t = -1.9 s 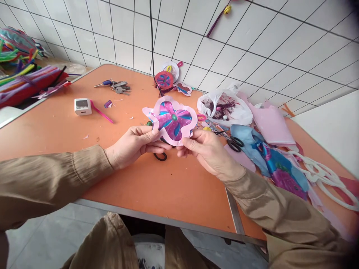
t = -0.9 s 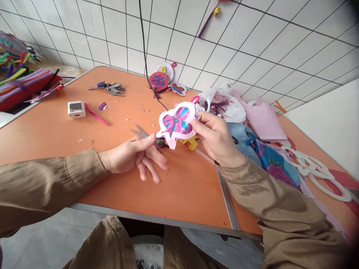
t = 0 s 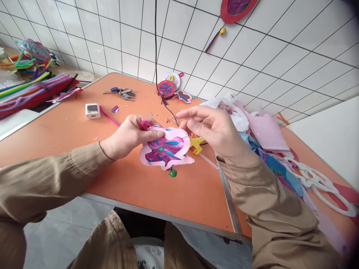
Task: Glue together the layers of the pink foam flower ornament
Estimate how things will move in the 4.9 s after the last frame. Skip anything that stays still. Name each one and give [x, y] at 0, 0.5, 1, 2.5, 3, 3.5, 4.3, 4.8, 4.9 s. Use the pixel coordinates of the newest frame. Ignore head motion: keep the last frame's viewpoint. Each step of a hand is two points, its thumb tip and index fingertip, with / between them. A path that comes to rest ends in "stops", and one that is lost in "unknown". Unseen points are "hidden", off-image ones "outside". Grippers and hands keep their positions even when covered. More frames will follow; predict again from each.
pink foam flower ornament: [165, 149] [164, 148] [159, 151] [157, 161] [158, 155] [159, 152] [162, 148] [161, 153] [161, 154]
left hand: [168, 133]/[163, 136] [164, 124]/[155, 139] [164, 128]/[156, 139] [164, 154]/[165, 151] [163, 147]/[161, 145] [165, 144]/[160, 143] [170, 140]/[162, 136] stops
right hand: [181, 122]/[177, 120] [176, 136]/[179, 135] [177, 136]/[176, 142] [167, 146]/[174, 148] [170, 142]/[174, 146] [169, 142]/[175, 145] [171, 139]/[173, 128] [173, 143]/[167, 126] [173, 144]/[166, 127]

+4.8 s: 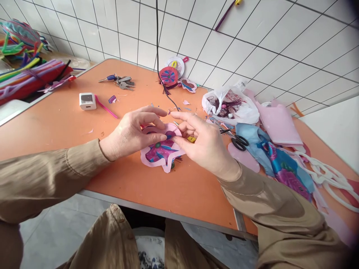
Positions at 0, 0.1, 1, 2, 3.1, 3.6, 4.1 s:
pink foam flower ornament: [162, 148] [161, 149] [159, 155] [155, 164] [155, 166] [157, 165] [159, 162]
left hand: [168, 136]/[163, 133] [169, 134]/[162, 131] [164, 133]/[164, 136] [167, 141]/[165, 141] [165, 145]/[160, 143] [174, 146]/[153, 149] [172, 143]/[153, 147]
right hand: [174, 136]/[168, 117] [175, 137]/[167, 118] [173, 139]/[163, 123] [165, 141]/[169, 136] [160, 146]/[172, 153] [165, 143]/[173, 148] [164, 138]/[171, 145]

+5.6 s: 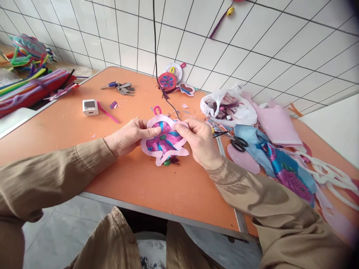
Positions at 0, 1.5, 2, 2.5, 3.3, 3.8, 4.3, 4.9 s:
pink foam flower ornament: [163, 139] [165, 134] [163, 136] [155, 147] [155, 146] [156, 147] stops
left hand: [166, 129]/[164, 137] [163, 124]/[159, 133] [160, 115]/[164, 128] [165, 129]/[159, 138] [164, 128]/[158, 137] [165, 130]/[159, 138] [165, 129]/[159, 139] [166, 132]/[160, 141]
right hand: [176, 125]/[180, 135] [178, 121]/[176, 127] [176, 124]/[180, 134] [167, 132]/[172, 142] [175, 130]/[176, 138] [175, 129]/[180, 141] [179, 127]/[182, 143] [173, 132]/[178, 144]

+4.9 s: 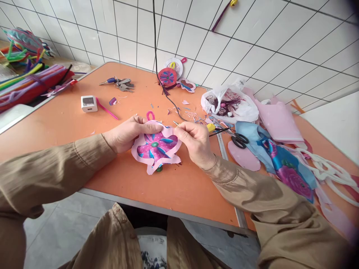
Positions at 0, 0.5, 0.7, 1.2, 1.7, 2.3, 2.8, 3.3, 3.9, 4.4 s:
pink foam flower ornament: [155, 146] [155, 146] [156, 146] [157, 148] [156, 148] [156, 143] [156, 145] [157, 143] [156, 141] [156, 135]
left hand: [166, 128]/[160, 137] [166, 128]/[160, 137] [166, 128]/[160, 138] [167, 130]/[161, 138] [168, 134]/[163, 139] [165, 130]/[161, 136] [167, 137]/[163, 136] [166, 137]/[159, 139] [168, 136]/[159, 135] [163, 127]/[156, 133]
right hand: [174, 128]/[179, 141] [176, 125]/[187, 140] [176, 127]/[183, 141] [174, 127]/[180, 141] [173, 128]/[178, 140] [173, 130]/[173, 130] [173, 130]/[167, 128] [171, 131]/[165, 129] [171, 134]/[161, 131] [175, 131]/[164, 125]

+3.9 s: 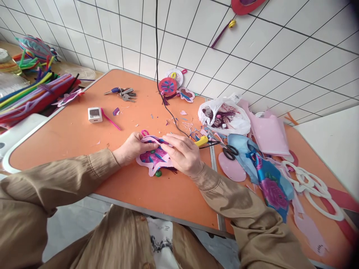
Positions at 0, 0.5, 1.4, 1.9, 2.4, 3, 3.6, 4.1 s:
yellow hot glue gun: [200, 140] [200, 140] [192, 132] [200, 151] [193, 156] [192, 158] [195, 157] [182, 138]
left hand: [164, 151]/[157, 149] [161, 143]/[154, 146] [161, 145]/[156, 147] [160, 146]/[156, 146] [160, 144]/[157, 144] [159, 144]/[156, 145] [160, 144]/[156, 145] [162, 149]/[156, 151]
right hand: [167, 149]/[159, 147] [171, 147]/[161, 143] [197, 140]/[190, 130] [193, 150]/[192, 148] [194, 149]/[197, 156] [196, 147]/[204, 159] [200, 144]/[208, 157] [193, 136]/[181, 130]

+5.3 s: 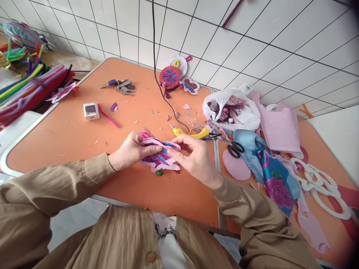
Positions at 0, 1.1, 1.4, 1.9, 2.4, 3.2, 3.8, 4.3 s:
pink foam flower ornament: [159, 154] [159, 156] [158, 159] [158, 161] [161, 165] [160, 162] stops
left hand: [168, 152]/[160, 155] [164, 143]/[159, 154] [162, 139]/[161, 153] [165, 144]/[160, 159] [166, 144]/[161, 160] [165, 142]/[159, 159] [165, 141]/[156, 151] [165, 139]/[159, 149]
right hand: [167, 150]/[170, 149] [170, 145]/[172, 153] [172, 142]/[175, 153] [168, 149]/[170, 154] [173, 142]/[179, 156] [173, 147]/[174, 157] [167, 150]/[171, 156] [171, 146]/[174, 155]

